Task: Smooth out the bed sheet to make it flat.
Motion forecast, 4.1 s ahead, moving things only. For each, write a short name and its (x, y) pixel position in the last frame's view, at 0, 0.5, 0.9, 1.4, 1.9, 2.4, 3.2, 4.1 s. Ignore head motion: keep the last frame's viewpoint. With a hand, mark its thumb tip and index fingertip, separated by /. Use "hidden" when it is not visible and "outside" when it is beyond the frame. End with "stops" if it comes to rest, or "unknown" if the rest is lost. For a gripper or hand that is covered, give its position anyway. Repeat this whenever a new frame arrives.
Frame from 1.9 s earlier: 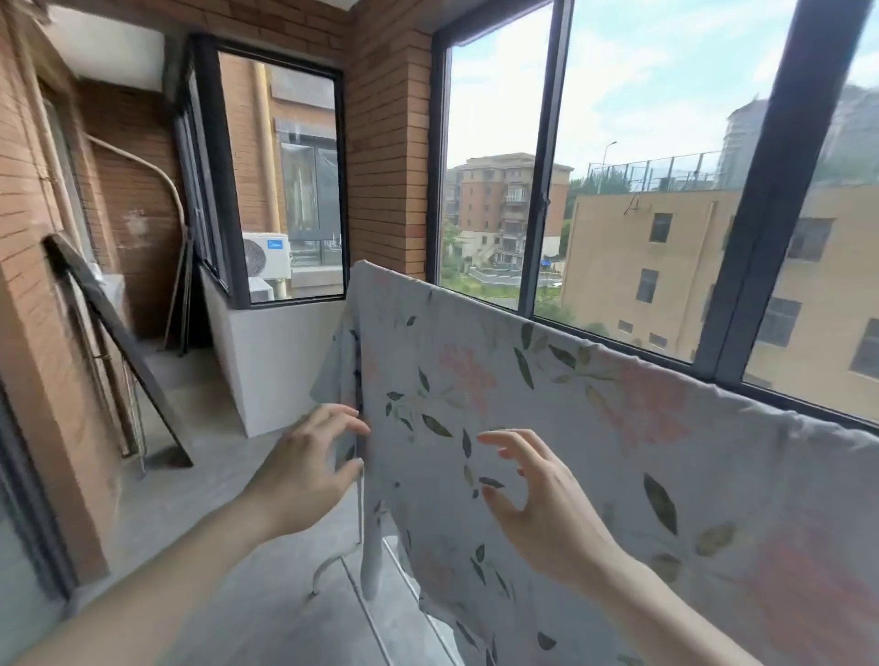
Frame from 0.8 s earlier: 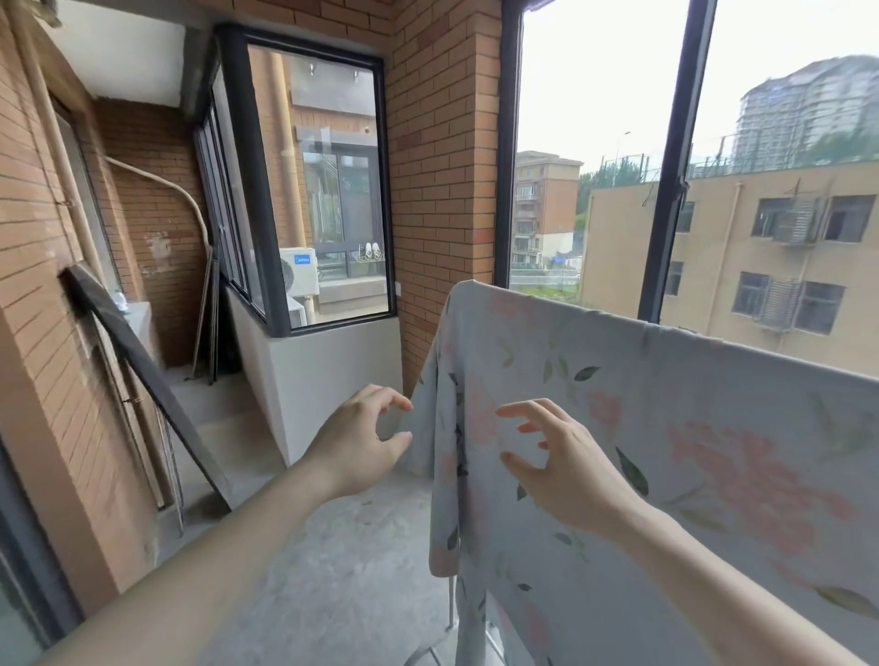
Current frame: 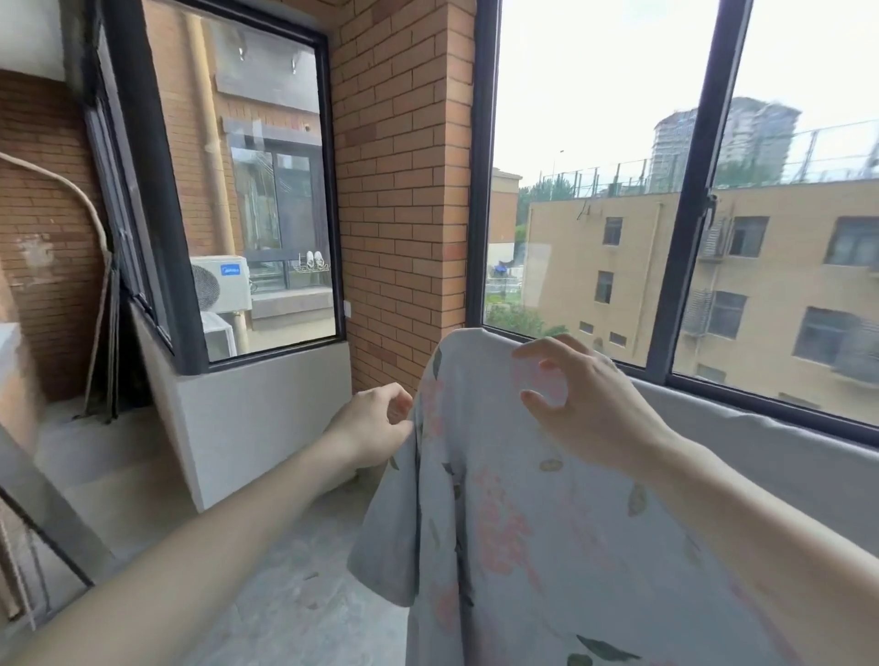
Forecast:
floral bed sheet: (604, 529) (528, 481) (525, 488) (497, 468) (515, 478) (512, 476) (520, 459) (499, 476)
left hand: (411, 422)/(412, 410) (423, 419)/(420, 420) (427, 414)/(422, 415) (389, 316)/(393, 321) (429, 362)/(435, 362) (411, 394)/(410, 397) (443, 316)/(450, 321) (427, 394)/(438, 391)
right hand: (522, 389)/(511, 353) (486, 337)/(486, 328) (494, 330)/(499, 353) (496, 331)/(514, 351) (508, 321)/(511, 351) (504, 325)/(512, 351) (527, 319)/(524, 343) (508, 323)/(516, 354)

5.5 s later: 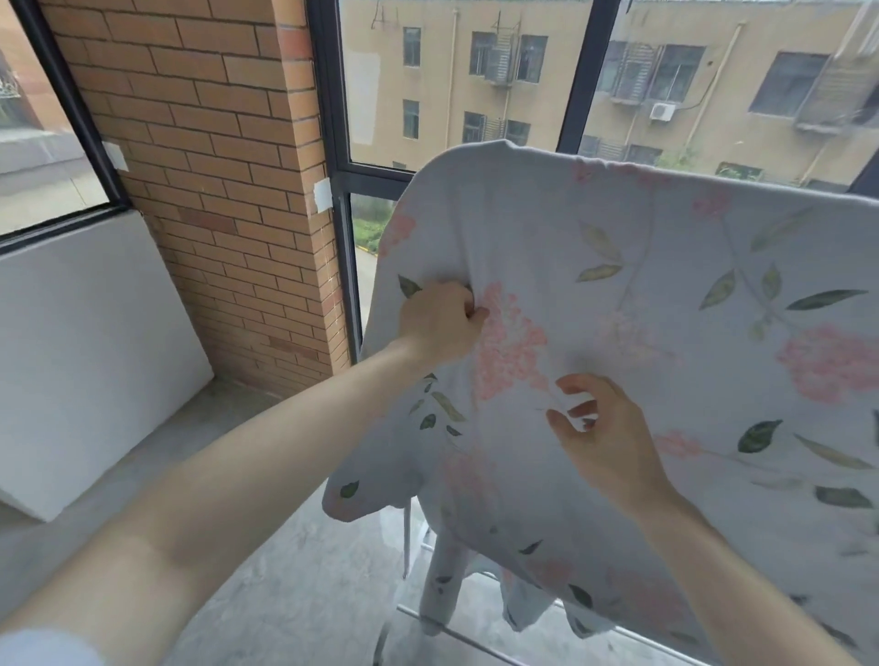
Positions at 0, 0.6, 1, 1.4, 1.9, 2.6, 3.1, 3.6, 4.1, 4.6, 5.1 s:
floral bed sheet: (659, 371) (678, 403) (679, 387) (679, 387) (679, 387) (679, 387) (504, 426) (492, 432) (485, 434) (480, 452) (476, 462)
left hand: (484, 305)/(464, 330) (482, 341)/(463, 367) (434, 407)/(426, 402) (439, 489)/(428, 474) (458, 536)/(453, 528) (451, 518)/(443, 522) (456, 532)/(457, 530) (427, 527)/(428, 518) (428, 514)/(432, 522) (434, 535)/(436, 540) (437, 538)/(437, 553)
right hand: (554, 412)/(558, 387) (529, 462)/(539, 439) (581, 512)/(593, 491) (559, 571)/(571, 549) (603, 598)/(611, 589) (525, 559)/(531, 561) (507, 538)/(501, 550) (498, 560)/(495, 565) (511, 565)/(510, 569) (516, 584)/(514, 589) (511, 593)/(513, 602)

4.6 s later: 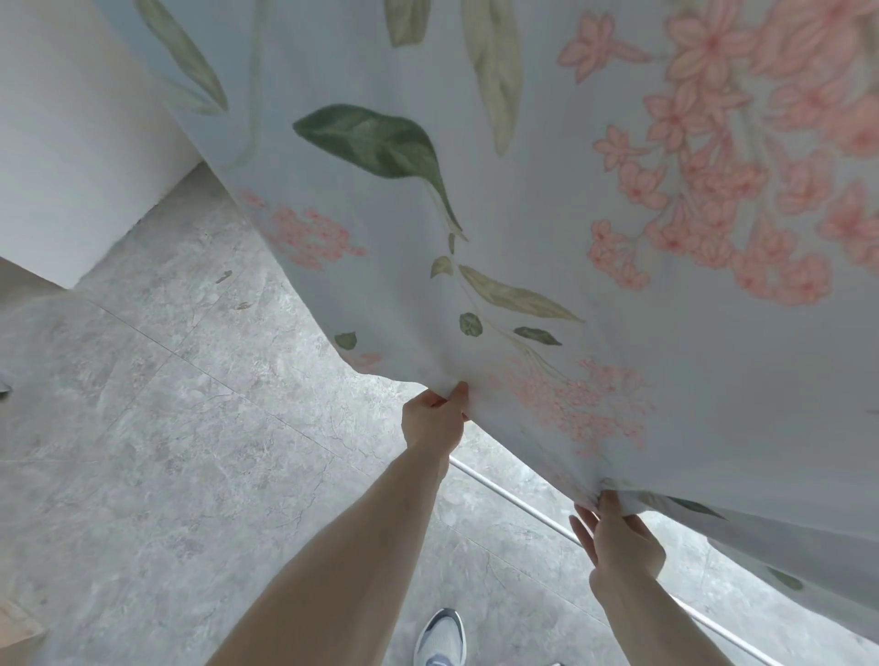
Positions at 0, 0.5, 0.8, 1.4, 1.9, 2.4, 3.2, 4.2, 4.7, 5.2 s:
floral bed sheet: (577, 254) (562, 275) outside outside outside outside outside hidden hidden hidden
left hand: (464, 387)/(467, 397) (470, 390)/(468, 412) (469, 454)/(456, 469) outside unknown
right hand: (600, 490)/(597, 499) (586, 492)/(586, 503) (597, 541)/(597, 553) outside unknown

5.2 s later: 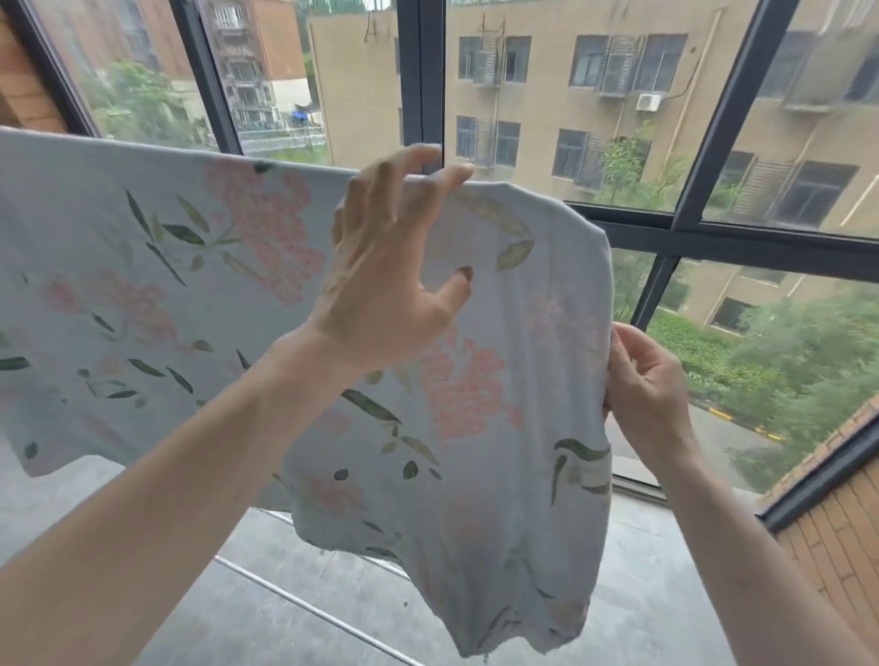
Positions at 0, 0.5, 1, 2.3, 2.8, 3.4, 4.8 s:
floral bed sheet: (282, 295) (238, 278) (183, 290) (298, 306) stops
left hand: (467, 268)/(462, 174) (452, 227)/(446, 183) (419, 217)/(428, 220) outside outside outside outside
right hand: (604, 326)/(583, 327) (675, 204)/(659, 217) (603, 283)/(590, 284) (74, 526)/(77, 493) outside outside outside

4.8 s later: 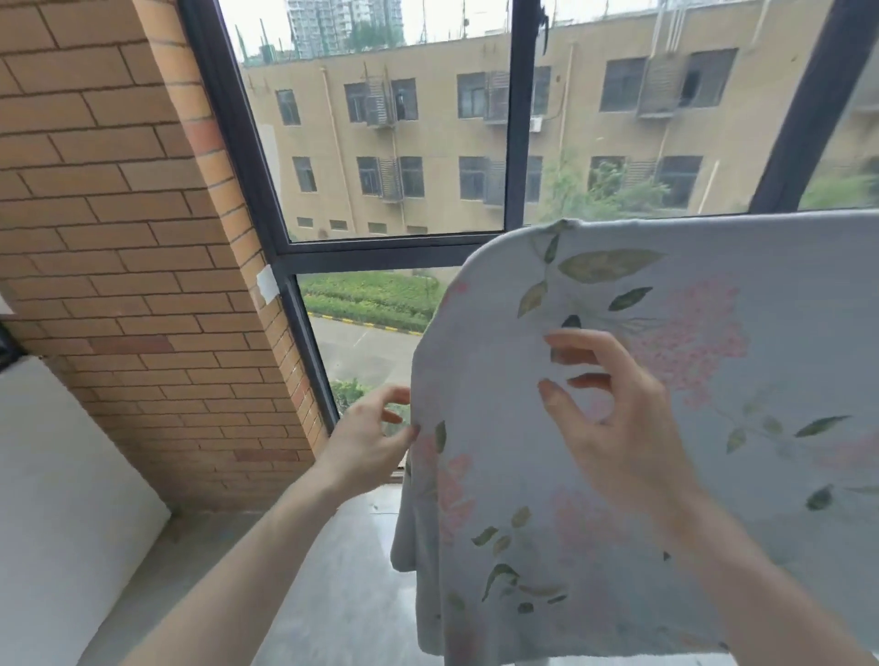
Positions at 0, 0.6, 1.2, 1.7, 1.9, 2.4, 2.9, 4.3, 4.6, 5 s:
floral bed sheet: (700, 439) (592, 476) (630, 457) (657, 478) (676, 485) (691, 497) (695, 494) (761, 423) stops
left hand: (420, 421)/(419, 398) (406, 361)/(405, 371) (431, 345)/(444, 320) (405, 274)/(413, 274) (440, 342)/(442, 348) (427, 327)/(436, 342) (407, 372)/(408, 377) (419, 633)/(435, 614) outside outside
right hand: (542, 388)/(544, 346) (488, 248)/(509, 225) (482, 247)/(501, 229) (482, 247)/(499, 230) (478, 245)/(496, 230) (477, 246)/(498, 230) (478, 247)/(498, 229) outside outside outside

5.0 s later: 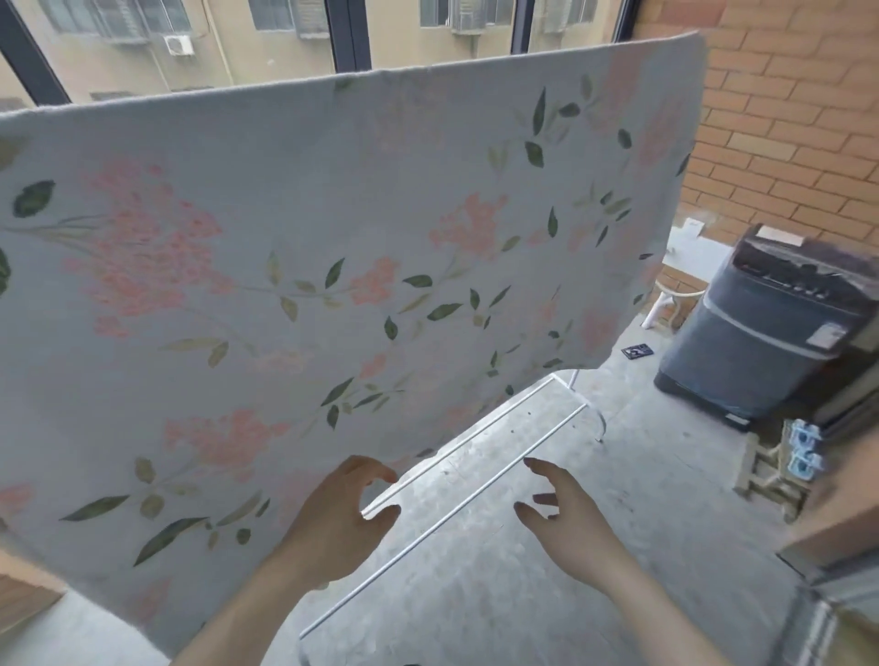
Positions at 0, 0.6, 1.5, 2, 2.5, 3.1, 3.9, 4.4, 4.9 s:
floral bed sheet: (357, 288) (357, 288) (357, 288) (357, 288) (703, 103) (715, 92) (702, 116) (693, 120) (716, 106)
left hand: (392, 505)/(394, 486) (554, 347)/(552, 334) (719, 182)/(713, 169) (703, 72)/(696, 34) (688, 52)/(670, 45) (689, 27)/(672, 52) (687, 26)/(691, 51) stops
right hand: (515, 502)/(521, 459) (637, 359)/(638, 330) (757, 193)/(750, 180) (731, 88)/(727, 74) (714, 46)/(703, 61) (699, 38)/(705, 43) (675, 100)/(675, 109) (658, 71)/(659, 77) (700, 43)/(700, 66)

